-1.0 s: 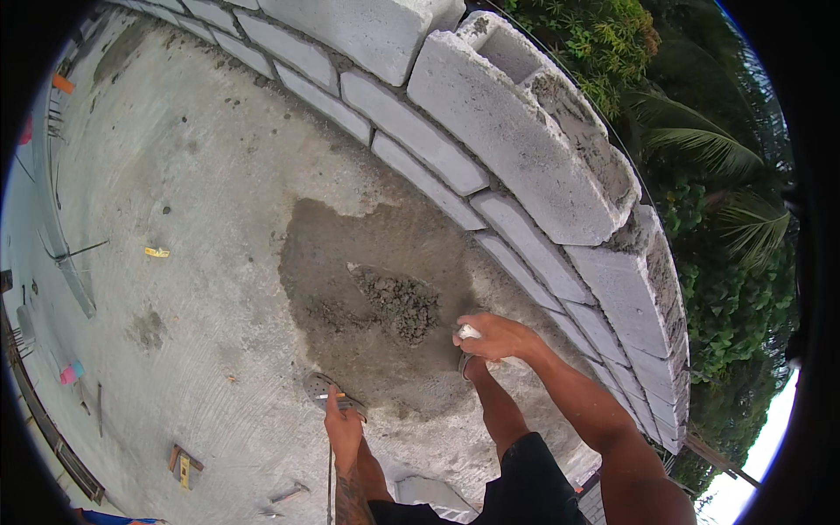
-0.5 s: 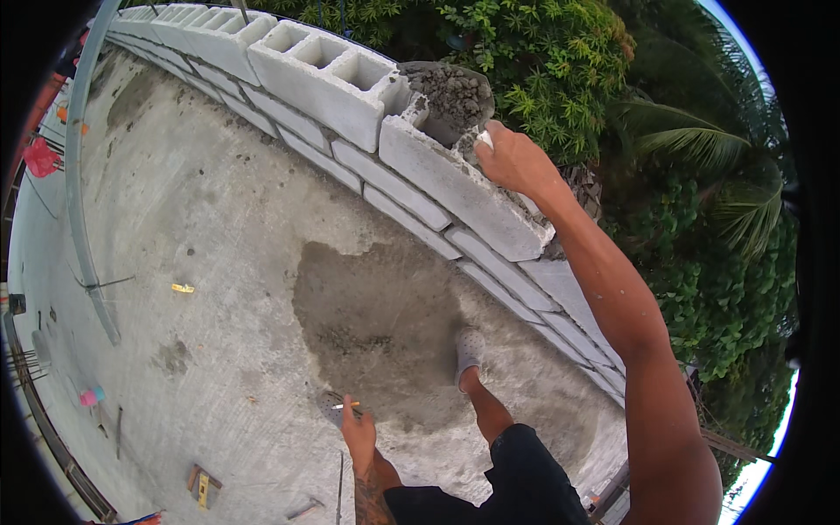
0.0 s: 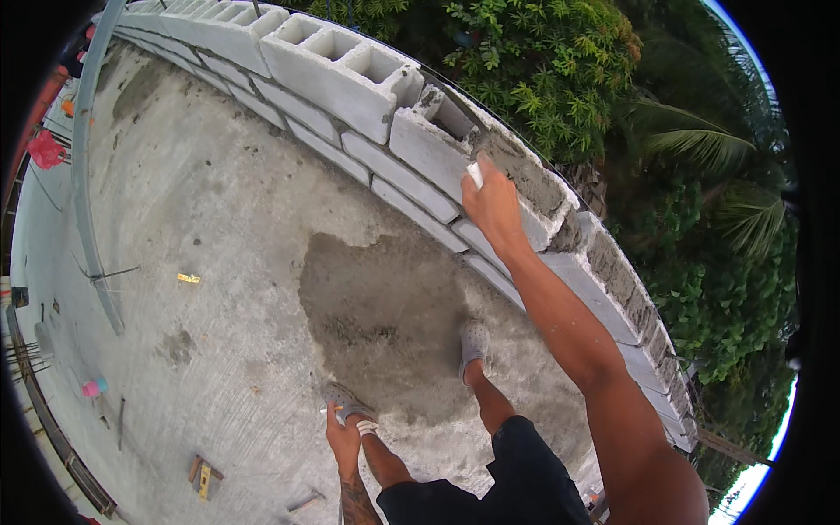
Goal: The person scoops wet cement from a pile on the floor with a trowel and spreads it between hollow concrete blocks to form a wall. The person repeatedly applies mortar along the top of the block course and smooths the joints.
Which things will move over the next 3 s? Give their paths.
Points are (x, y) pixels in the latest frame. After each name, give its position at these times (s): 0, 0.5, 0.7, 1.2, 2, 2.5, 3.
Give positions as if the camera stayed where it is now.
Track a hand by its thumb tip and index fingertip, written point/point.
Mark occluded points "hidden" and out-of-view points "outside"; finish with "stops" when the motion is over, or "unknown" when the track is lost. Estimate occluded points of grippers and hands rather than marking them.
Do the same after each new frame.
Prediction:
pointed trowel with white handle: (465, 125) (438, 173) (446, 231) (478, 155) (327, 362) (354, 355) (396, 367)
cigarette: (331, 409) (342, 419) (333, 425) (348, 412) (323, 412) (326, 401) (328, 395)
left hand: (348, 421)/(333, 402) (353, 432)/(336, 412) (349, 437)/(333, 417) (358, 426)/(342, 405) (332, 417)/(320, 409) (334, 408)/(320, 397) (335, 406)/(322, 391)
right hand: (469, 178)/(483, 154) (405, 237)/(433, 212) (425, 290)/(449, 268) (466, 211)/(477, 190) (353, 371)/(360, 367) (359, 358)/(368, 357) (418, 363)/(424, 356)

